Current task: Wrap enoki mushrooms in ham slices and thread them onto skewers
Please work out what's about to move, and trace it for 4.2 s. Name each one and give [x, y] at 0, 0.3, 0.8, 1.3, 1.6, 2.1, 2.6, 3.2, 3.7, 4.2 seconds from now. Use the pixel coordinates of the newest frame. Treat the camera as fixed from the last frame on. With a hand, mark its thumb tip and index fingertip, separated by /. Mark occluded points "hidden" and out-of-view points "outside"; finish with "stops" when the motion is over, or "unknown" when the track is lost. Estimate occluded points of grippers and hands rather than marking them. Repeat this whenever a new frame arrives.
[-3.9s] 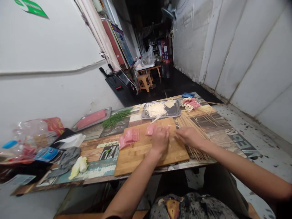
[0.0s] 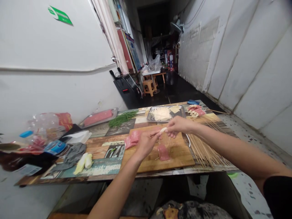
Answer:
small bunch of enoki mushrooms: [163, 130] [162, 130] [164, 152] [164, 154] [164, 153] hidden hidden hidden hidden hidden
left hand: [162, 132]/[164, 132] [162, 133]/[164, 129] [162, 153]/[165, 152] [165, 160]/[165, 157] [164, 158]/[166, 155] [162, 152]/[164, 150] [163, 153]/[165, 153] [162, 153]/[164, 149] [162, 151]/[163, 154] [162, 152]/[163, 150]
right hand: [163, 133]/[167, 134] [160, 132]/[163, 134] [164, 151]/[165, 154] [168, 160]/[167, 159] [166, 156]/[165, 156] [166, 149]/[168, 152] [164, 152]/[163, 152] [162, 153]/[163, 153] [163, 151]/[162, 151] [164, 150]/[165, 152]

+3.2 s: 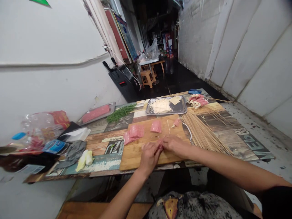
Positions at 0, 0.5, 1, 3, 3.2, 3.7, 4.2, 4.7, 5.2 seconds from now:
bamboo skewer with ham and enoki roll: [177, 122] [177, 122] [177, 122] [177, 122] [174, 124] [178, 154] [176, 154] [174, 152] [170, 150]
left hand: [162, 148]/[163, 144] [162, 145]/[163, 148] [162, 146]/[163, 144] [163, 140]/[165, 138] [163, 140]/[165, 138] [164, 138]/[166, 138] stops
right hand: [162, 147]/[163, 147] [163, 146]/[162, 146] [163, 144]/[165, 146] [185, 124]/[183, 126] [184, 128]/[180, 130] [190, 162]/[180, 154] [187, 162]/[177, 157] [185, 161]/[176, 158] [179, 157]/[174, 156]

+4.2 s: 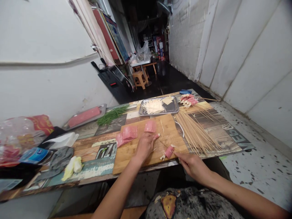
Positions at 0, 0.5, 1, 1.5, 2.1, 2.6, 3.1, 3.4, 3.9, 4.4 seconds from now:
bamboo skewer with ham and enoki roll: [169, 151] [168, 150] [164, 149] [158, 142] [163, 139] [170, 119] [168, 119] stops
pink ham slice: [154, 137] [155, 137] [154, 137] [155, 138] [161, 137] [167, 119] [165, 119] stops
small bunch of enoki mushrooms: [158, 135] [158, 135] [157, 135] [157, 135] [163, 134] [166, 123] hidden hidden hidden hidden
left hand: [158, 137]/[160, 137] [158, 137]/[159, 139] [157, 137]/[159, 137] [157, 136]/[158, 142] [163, 140]/[162, 140] [171, 123]/[167, 121] [150, 144]/[152, 143] [147, 144]/[150, 142] [148, 144]/[152, 143] [149, 144]/[153, 143]
right hand: [180, 159]/[171, 155] [178, 158]/[170, 155] [173, 155]/[168, 155] [166, 148]/[165, 149] [173, 146]/[168, 143] [178, 121]/[178, 123] [153, 127]/[156, 127] [146, 129]/[150, 128] [146, 130]/[148, 127] unknown

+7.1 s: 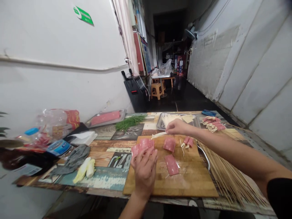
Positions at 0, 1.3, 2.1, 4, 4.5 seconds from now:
small bunch of enoki mushrooms: [159, 134] [161, 165] [161, 165] [167, 155] [168, 155]
few enoki mushroom strands: hidden [168, 117] [178, 105] [167, 155] [168, 154]
left hand: [156, 159]/[158, 152] [153, 132]/[154, 130] [167, 126]/[167, 129] [167, 156]/[171, 156] [170, 155]/[173, 156]
right hand: [167, 133]/[166, 133] [169, 117]/[168, 119] [181, 102]/[178, 105] [171, 156]/[174, 158] [171, 156]/[176, 159]

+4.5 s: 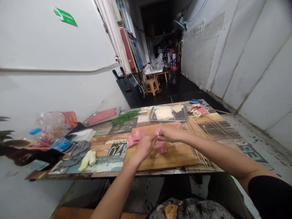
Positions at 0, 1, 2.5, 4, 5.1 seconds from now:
pink ham slice: [161, 147] [161, 147] [160, 144] [158, 144] [158, 142]
small bunch of enoki mushrooms: [156, 137] [159, 141] [162, 147] [144, 146] [144, 145]
few enoki mushroom strands: [156, 137] [159, 141] [162, 147] hidden hidden
left hand: [158, 138]/[161, 138] [159, 142]/[161, 141] [163, 151]/[164, 148] [161, 147]/[161, 149] [159, 146]/[160, 147]
right hand: [159, 139]/[163, 141] [159, 141]/[160, 143] [163, 148]/[163, 150] [160, 147]/[162, 149] [161, 146]/[162, 148]

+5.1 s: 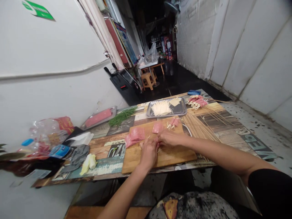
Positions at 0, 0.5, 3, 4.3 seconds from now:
bamboo skewer with ham and enoki roll: [176, 122] [176, 122] [175, 125] [171, 150]
pink ham slice: [173, 122] [173, 122] [170, 124] [166, 147]
small bunch of enoki mushrooms: [169, 127] [169, 127] [167, 130] [161, 153]
small bunch of enoki mushrooms: [142, 144] [145, 140] [161, 133] [161, 133]
left hand: [158, 144]/[158, 145] [158, 144]/[160, 142] [159, 138]/[159, 137] [159, 137]/[161, 136]
right hand: [159, 143]/[161, 145] [160, 143]/[159, 143] [190, 131]/[185, 130] [187, 159]/[186, 160]

